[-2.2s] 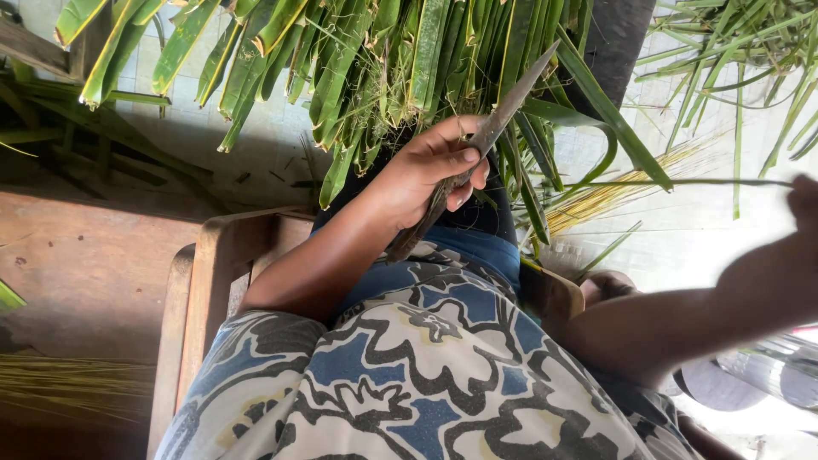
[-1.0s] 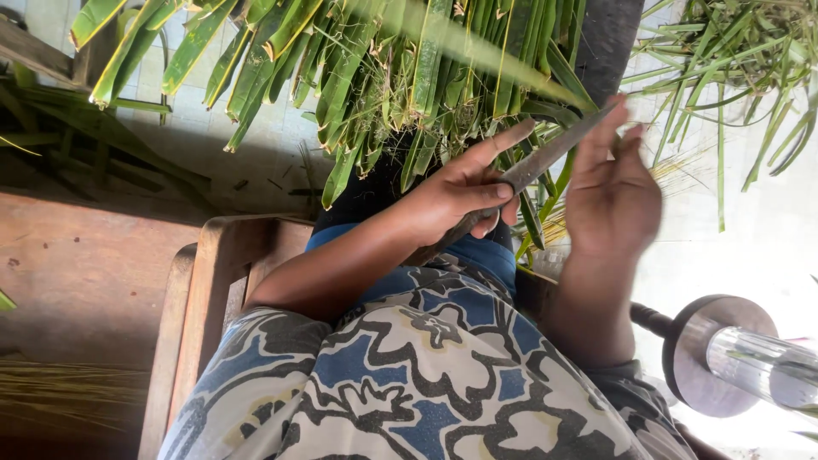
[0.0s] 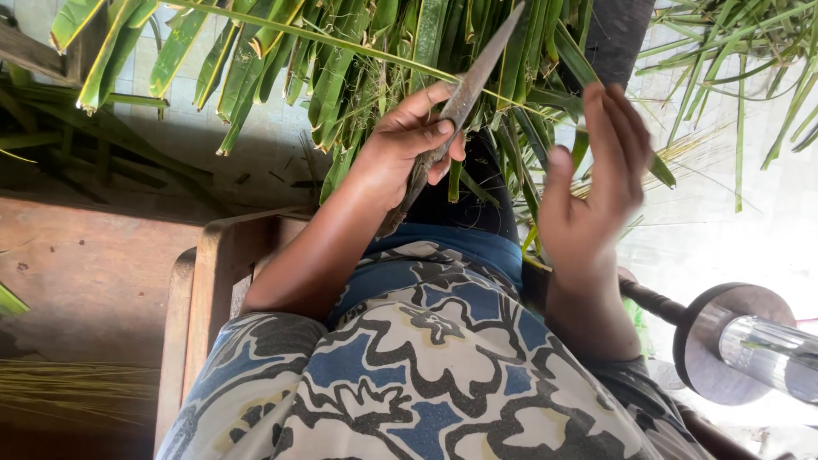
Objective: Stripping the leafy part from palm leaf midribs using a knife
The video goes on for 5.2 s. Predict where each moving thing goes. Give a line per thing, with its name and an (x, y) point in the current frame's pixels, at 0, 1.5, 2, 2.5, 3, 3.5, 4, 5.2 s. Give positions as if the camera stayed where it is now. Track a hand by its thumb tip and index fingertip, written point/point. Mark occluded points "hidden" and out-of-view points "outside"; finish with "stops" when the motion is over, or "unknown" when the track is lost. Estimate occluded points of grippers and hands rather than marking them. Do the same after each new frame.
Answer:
knife with dark handle: (452, 118) (476, 133) (485, 143) (496, 155) (472, 126) (443, 103) (490, 157) (471, 144)
palm leaflet with yellow midrib: (364, 51) (388, 58) (399, 68) (456, 64) (467, 58) (454, 71) (466, 71) (455, 72)
left hand: (451, 128)/(468, 89) (470, 144)/(487, 101) (478, 155)/(499, 113) (488, 167)/(510, 123) (467, 137)/(483, 92) (442, 109)/(448, 72) (482, 159)/(497, 122) (469, 150)/(489, 122)

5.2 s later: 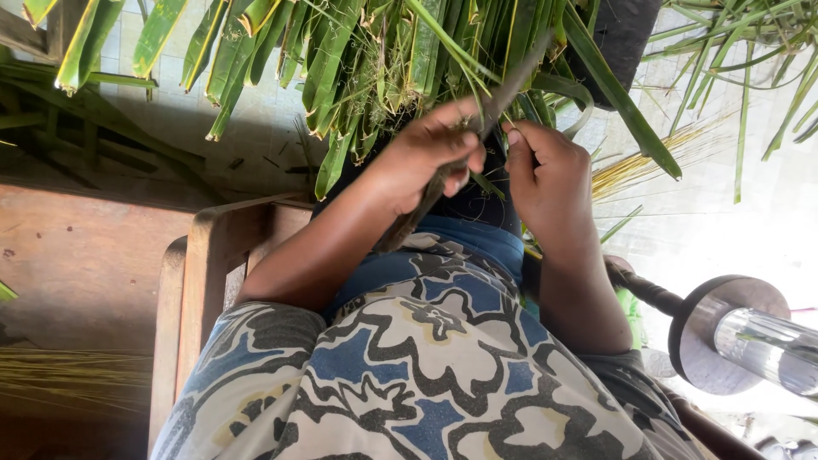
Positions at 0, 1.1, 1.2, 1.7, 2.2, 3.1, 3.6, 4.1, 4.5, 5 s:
knife with dark handle: (476, 133) (493, 145) (483, 138) (447, 105) (466, 121) (498, 152) (461, 110) (500, 148) (480, 129) (434, 97)
palm leaflet with yellow midrib: (460, 56) (458, 57) (458, 55) (454, 50) (481, 65) (488, 70) (466, 70) (472, 74) (468, 72) (453, 63)
left hand: (473, 139)/(494, 110) (483, 158)/(509, 116) (478, 147)/(503, 106) (452, 108)/(462, 66) (464, 118)/(477, 84) (493, 160)/(514, 124) (462, 119)/(480, 86) (495, 160)/(517, 123) (477, 135)/(490, 118) (436, 92)/(440, 55)
right hand: (516, 134)/(505, 137) (524, 134)/(513, 136) (524, 134)/(514, 136) (522, 136)/(511, 129) (524, 133)/(510, 130) (543, 122)/(532, 121) (526, 133)/(524, 120) (534, 133)/(526, 145) (534, 137)/(521, 136) (535, 144)/(525, 139)

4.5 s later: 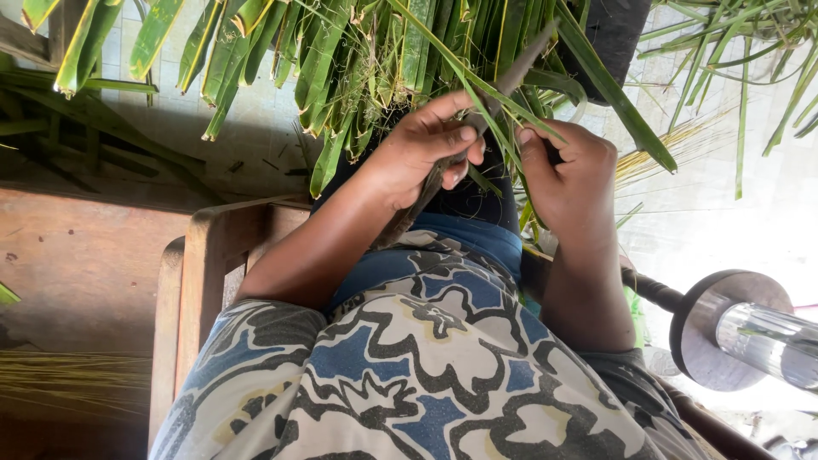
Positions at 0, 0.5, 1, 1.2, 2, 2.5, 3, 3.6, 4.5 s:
knife with dark handle: (474, 125) (428, 95) (482, 125) (486, 127) (482, 126) (445, 85) (492, 139) (497, 147) (448, 105)
palm leaflet with yellow midrib: (460, 69) (446, 61) (479, 78) (481, 81) (479, 86) (470, 68) (491, 86) (484, 84) (469, 70)
left hand: (471, 132)/(484, 115) (430, 90)/(434, 54) (479, 135)/(490, 99) (485, 138)/(496, 103) (477, 134)/(494, 119) (450, 83)/(457, 49) (485, 148)/(503, 107) (489, 158)/(513, 114) (451, 109)/(463, 61)
right hand: (528, 133)/(515, 131) (528, 140)/(518, 135) (512, 127)/(507, 126) (521, 125)/(511, 123) (520, 131)/(512, 124) (512, 134)/(515, 161) (524, 123)/(508, 144) (529, 131)/(515, 156) (512, 136)/(499, 127)

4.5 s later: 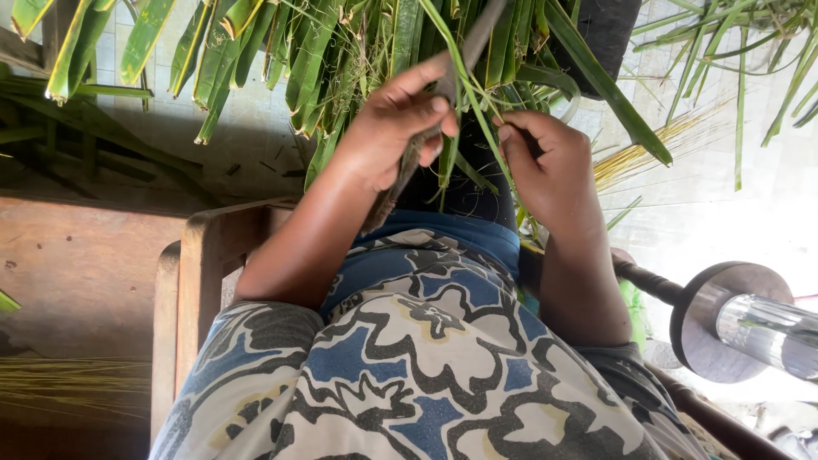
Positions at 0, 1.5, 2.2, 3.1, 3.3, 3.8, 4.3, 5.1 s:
knife with dark handle: (440, 102) (480, 121) (418, 84) (421, 82) (423, 88) (422, 92) (472, 133) (447, 109)
palm leaflet with yellow midrib: (460, 66) (486, 70) (458, 65) (463, 68) (463, 68) (460, 69) (460, 76) (460, 64)
left hand: (443, 106)/(454, 57) (477, 136)/(491, 87) (427, 75)/(420, 25) (428, 88)/(439, 37) (429, 98)/(433, 45) (436, 99)/(448, 58) (463, 142)/(485, 98) (448, 117)/(467, 70)
right hand: (504, 132)/(492, 123) (519, 123)/(507, 124) (512, 132)/(502, 119) (511, 131)/(502, 126) (512, 130)/(503, 120) (511, 132)/(503, 121) (513, 127)/(503, 131) (505, 133)/(497, 118)

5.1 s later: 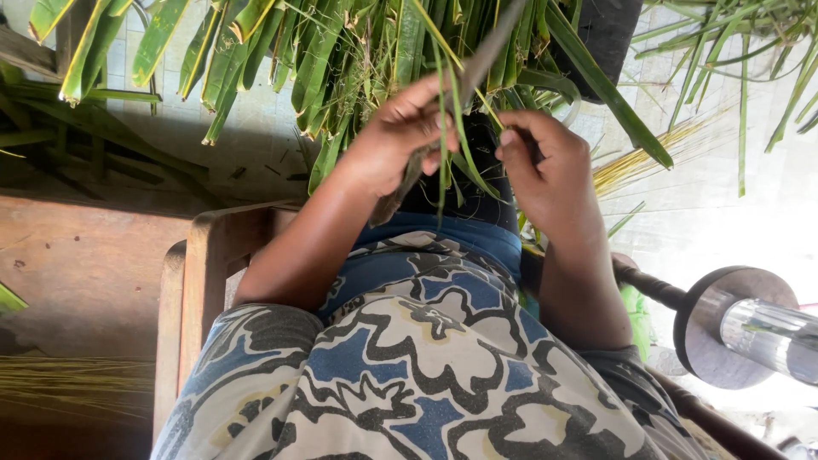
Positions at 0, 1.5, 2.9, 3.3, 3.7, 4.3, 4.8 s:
knife with dark handle: (447, 112) (483, 118) (472, 100) (499, 130) (467, 102) (416, 80) (473, 118)
palm leaflet with yellow midrib: (460, 69) (467, 58) (477, 66) (492, 64) (475, 64) (455, 64) (472, 65)
left hand: (448, 121)/(467, 75) (471, 133)/(487, 90) (471, 111)/(489, 73) (492, 145)/(514, 99) (467, 116)/(482, 72) (424, 71)/(427, 27) (466, 125)/(478, 77)
right hand: (504, 136)/(496, 121) (506, 111)/(497, 104) (530, 114)/(524, 109) (534, 116)/(524, 125) (517, 127)/(509, 119) (506, 134)/(497, 128) (512, 127)/(499, 119)

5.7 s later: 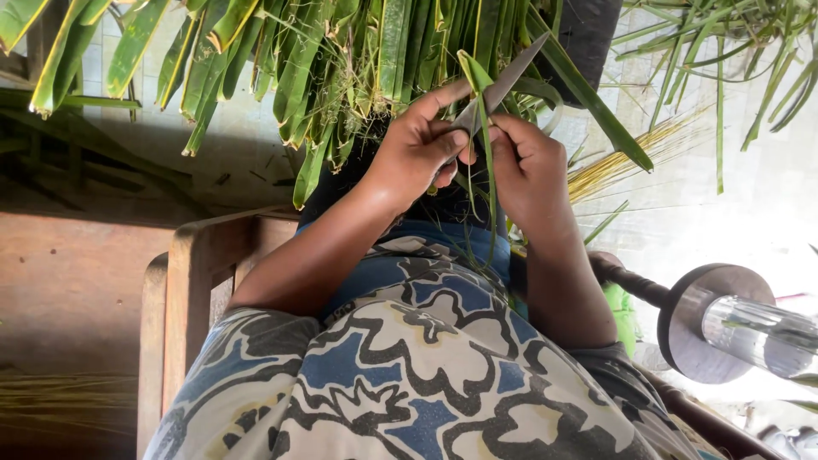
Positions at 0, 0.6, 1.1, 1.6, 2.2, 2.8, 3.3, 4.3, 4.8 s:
knife with dark handle: (463, 126) (461, 125) (448, 115) (444, 114) (413, 107) (464, 138) (453, 123) (471, 141) (449, 124)
palm leaflet with yellow midrib: (479, 87) (477, 91) (476, 96) (472, 105) (471, 102) (476, 98) (466, 104) (479, 102) (482, 102)
left hand: (463, 138)/(461, 81) (463, 142)/(449, 62) (450, 129)/(456, 80) (453, 123)/(455, 72) (425, 102)/(421, 50) (463, 147)/(472, 92) (448, 131)/(463, 92) (467, 146)/(482, 101) (444, 132)/(455, 68)

